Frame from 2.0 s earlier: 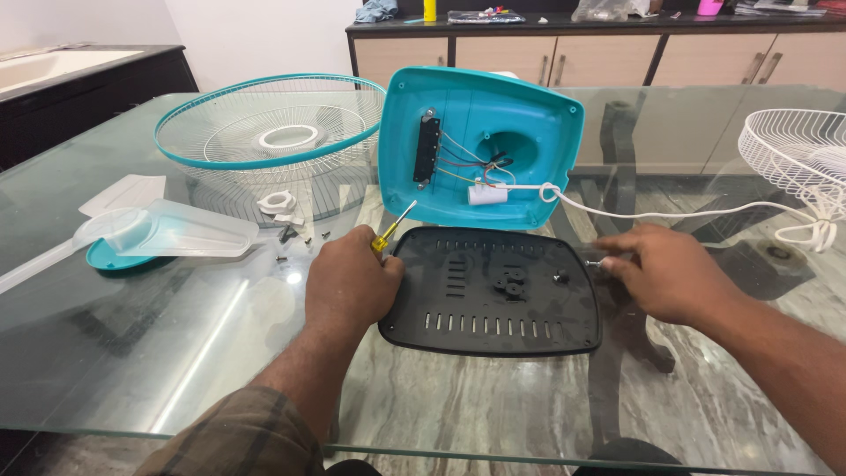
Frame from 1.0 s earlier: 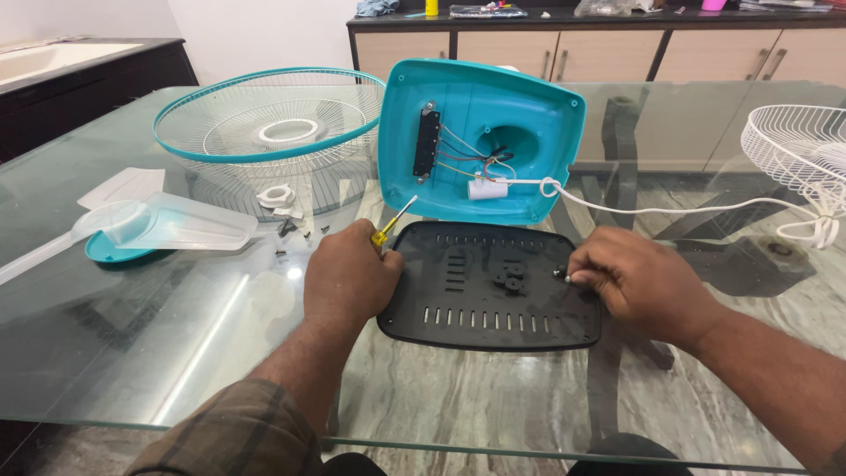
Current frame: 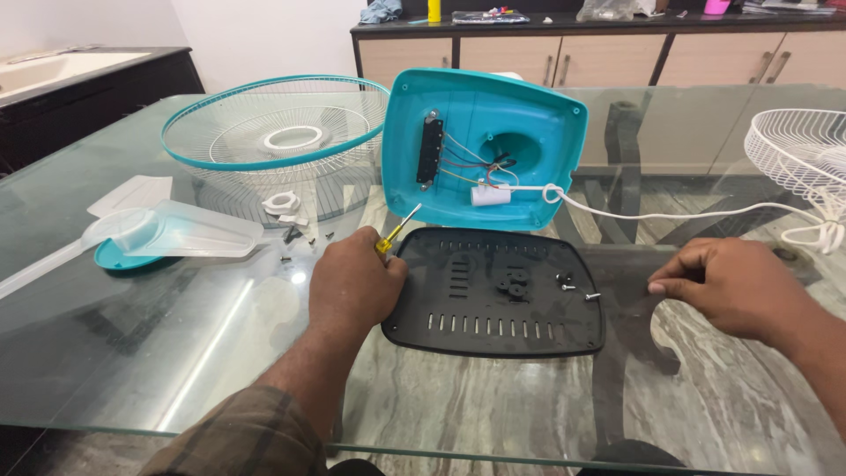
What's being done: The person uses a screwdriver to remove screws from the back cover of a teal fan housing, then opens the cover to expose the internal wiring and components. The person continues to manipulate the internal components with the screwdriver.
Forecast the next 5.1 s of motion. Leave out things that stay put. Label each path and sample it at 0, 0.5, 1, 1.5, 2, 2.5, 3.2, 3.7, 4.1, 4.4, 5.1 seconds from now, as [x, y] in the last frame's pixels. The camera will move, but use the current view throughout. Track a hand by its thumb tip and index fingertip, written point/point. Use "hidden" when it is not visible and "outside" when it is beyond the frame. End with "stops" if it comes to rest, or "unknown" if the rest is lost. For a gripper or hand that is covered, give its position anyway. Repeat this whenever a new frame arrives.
yellow screwdriver: [394, 234] [393, 234] [395, 234] [393, 235] [395, 236] [405, 244] [414, 253] [410, 244] [408, 245] [409, 245] [481, 308]
black slotted base cover: [492, 292] [492, 292] [492, 292] [492, 292] [498, 294] [508, 297] [542, 294] [562, 293] [596, 284] [603, 283] [578, 304]
left hand: [394, 262]/[378, 257] [394, 261]/[377, 257] [394, 262]/[377, 257] [394, 263]/[378, 258] [393, 261]/[380, 257] [405, 266]/[389, 265] [414, 267]/[399, 269] [407, 261]/[392, 259] [407, 262]/[392, 260] [407, 261]/[391, 261] [483, 325]/[461, 315]
right hand: [652, 289]/[664, 288] [564, 284]/[574, 277] [563, 290]/[562, 269] [574, 279]/[575, 261] [585, 266]/[584, 255] [595, 272]/[591, 259] [552, 270]/[567, 255] [505, 370]/[493, 324] [551, 374]/[585, 334] [553, 357]/[565, 314] [643, 258]/[657, 240]

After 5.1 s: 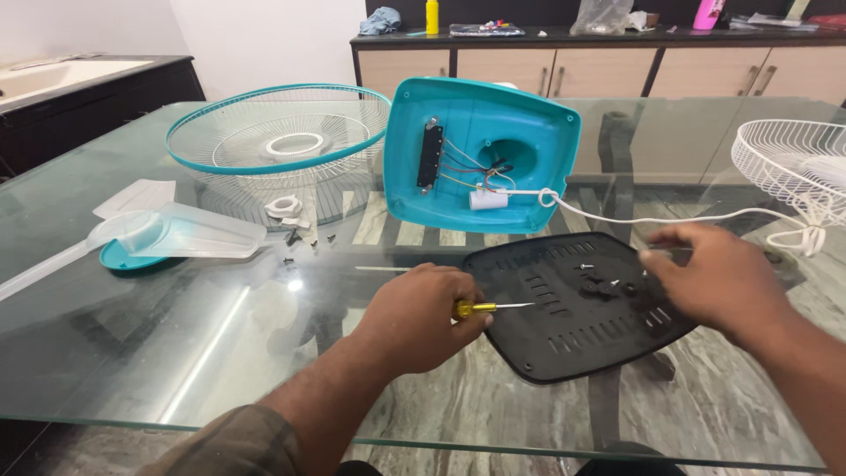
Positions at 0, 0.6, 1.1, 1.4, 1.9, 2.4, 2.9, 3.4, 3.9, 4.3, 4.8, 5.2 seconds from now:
yellow screwdriver: [485, 307] [366, 285] [374, 358] [289, 337] [217, 331] [180, 320] [156, 315] [143, 314] [284, 264] [474, 243] [616, 247] [610, 223]
black slotted base cover: [579, 304] [456, 315] [334, 330] [279, 327] [252, 318] [227, 308] [218, 304] [209, 305] [190, 303] stops
left hand: [487, 323]/[466, 314] [372, 303]/[341, 309] [383, 442]/[346, 378] [307, 408]/[286, 359] [255, 393]/[232, 357] [226, 378]/[200, 353] [209, 373]/[188, 348] [194, 374]/[177, 350] [323, 273]/[292, 304] [485, 238]/[491, 254] [424, 225]/[372, 194] [413, 240]/[392, 183]
right hand: [642, 261]/[655, 244] [521, 306]/[540, 269] [414, 328]/[440, 283] [375, 349]/[392, 292] [368, 350]/[373, 301] [375, 352]/[376, 308] [381, 352]/[380, 314] [384, 354]/[387, 320] [452, 309]/[457, 297] [493, 282]/[485, 260] [615, 235]/[599, 238] [608, 210]/[594, 219]

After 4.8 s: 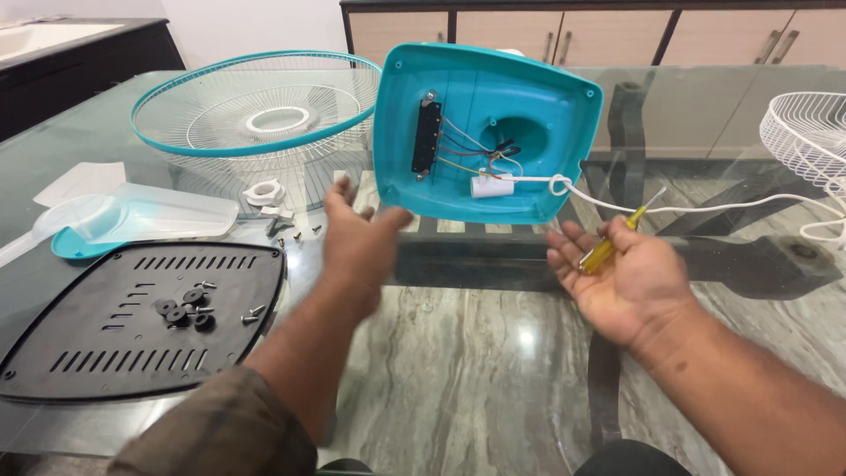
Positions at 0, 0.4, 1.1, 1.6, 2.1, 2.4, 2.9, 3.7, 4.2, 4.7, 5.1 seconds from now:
yellow screwdriver: [619, 234] [614, 208] [616, 211] [564, 223] [517, 235] [503, 244] [505, 264] [511, 242] [520, 239] [525, 238] [536, 232]
teal fan housing: [485, 132] [487, 132] [508, 147] stops
left hand: [409, 213]/[352, 178] [397, 230]/[374, 165] [399, 229]/[387, 180] [485, 292]/[461, 235] [527, 305]/[507, 228] [525, 304]/[501, 230] [525, 309]/[508, 237] [529, 303]/[513, 228] [534, 300]/[521, 223] [536, 296]/[520, 226] [555, 285]/[529, 223]
right hand: [618, 222]/[601, 225] [611, 194]/[596, 204] [600, 204]/[581, 201] [547, 223]/[535, 239] [512, 222]/[482, 238] [513, 229]/[486, 247] [517, 239]/[486, 247] [527, 234]/[497, 236] [536, 228]/[508, 231] [547, 230]/[515, 232] [566, 242]/[522, 228]

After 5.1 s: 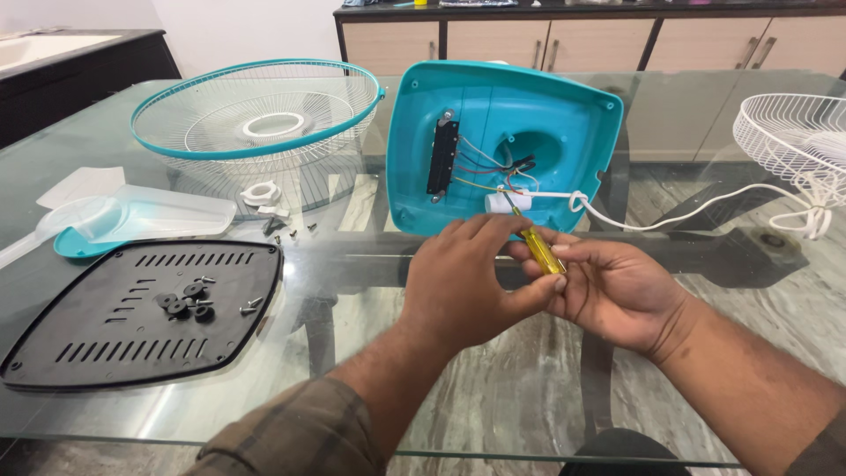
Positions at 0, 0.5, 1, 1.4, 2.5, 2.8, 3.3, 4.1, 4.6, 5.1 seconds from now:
left hand: [551, 286]/[524, 227] [512, 250]/[470, 199] [410, 219]/[395, 190] [408, 218]/[392, 187] [408, 208]/[405, 200] stops
right hand: [561, 245]/[518, 232] [560, 239]/[526, 238] [550, 234]/[526, 246] [543, 233]/[535, 244] [535, 242]/[530, 243] [532, 273]/[542, 255] [541, 245]/[530, 257] [534, 241]/[514, 244] [531, 244]/[512, 247] [539, 244]/[516, 248]

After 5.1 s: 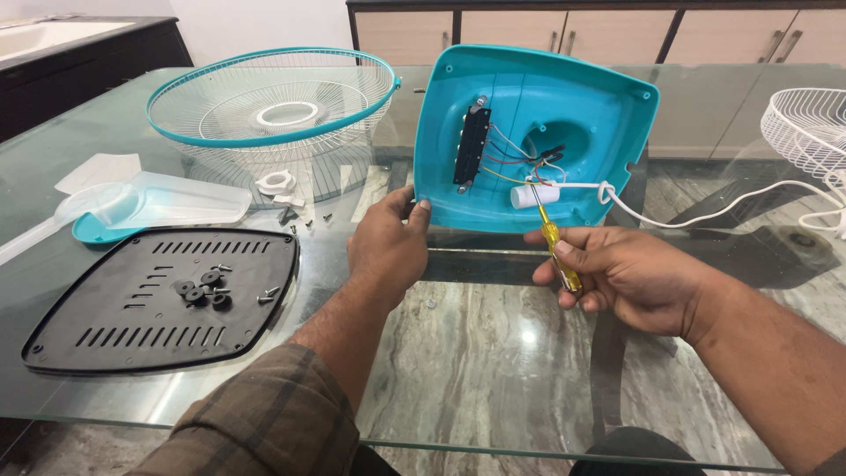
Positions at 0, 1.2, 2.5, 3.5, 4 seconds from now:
yellow screwdriver: [553, 238] [561, 222] [586, 240] [565, 234] [566, 233]
left hand: [425, 204]/[419, 192] [428, 205]/[430, 207] stops
right hand: [556, 241]/[531, 244] [547, 215]/[553, 226] [559, 188]/[556, 219] [561, 213]/[539, 230] [563, 215]/[541, 232]

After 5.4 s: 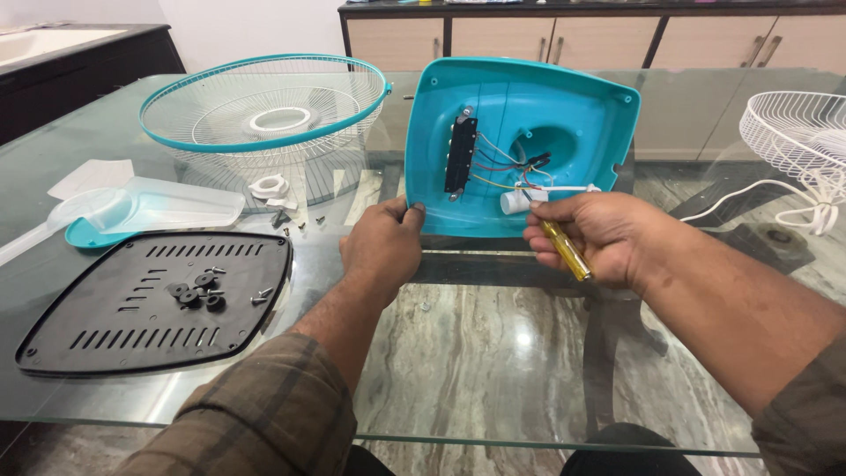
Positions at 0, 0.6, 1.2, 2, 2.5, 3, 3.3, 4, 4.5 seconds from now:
yellow screwdriver: [555, 235] [532, 240] [525, 232] [470, 192] [494, 225] [496, 220] [504, 223] [484, 218] [498, 229]
teal fan housing: [520, 148] [512, 149] [505, 145] [489, 145] stops
left hand: [419, 208]/[423, 216] [536, 240]/[555, 258] [538, 236]/[550, 251] [498, 211]/[469, 217] [510, 231]/[519, 256] [502, 226]/[526, 243] [496, 209]/[520, 216] [486, 229]/[468, 237] [491, 202]/[523, 216]
right hand: [536, 207]/[530, 215] [527, 208]/[516, 225] [578, 189]/[593, 174] [562, 202]/[561, 190] stops

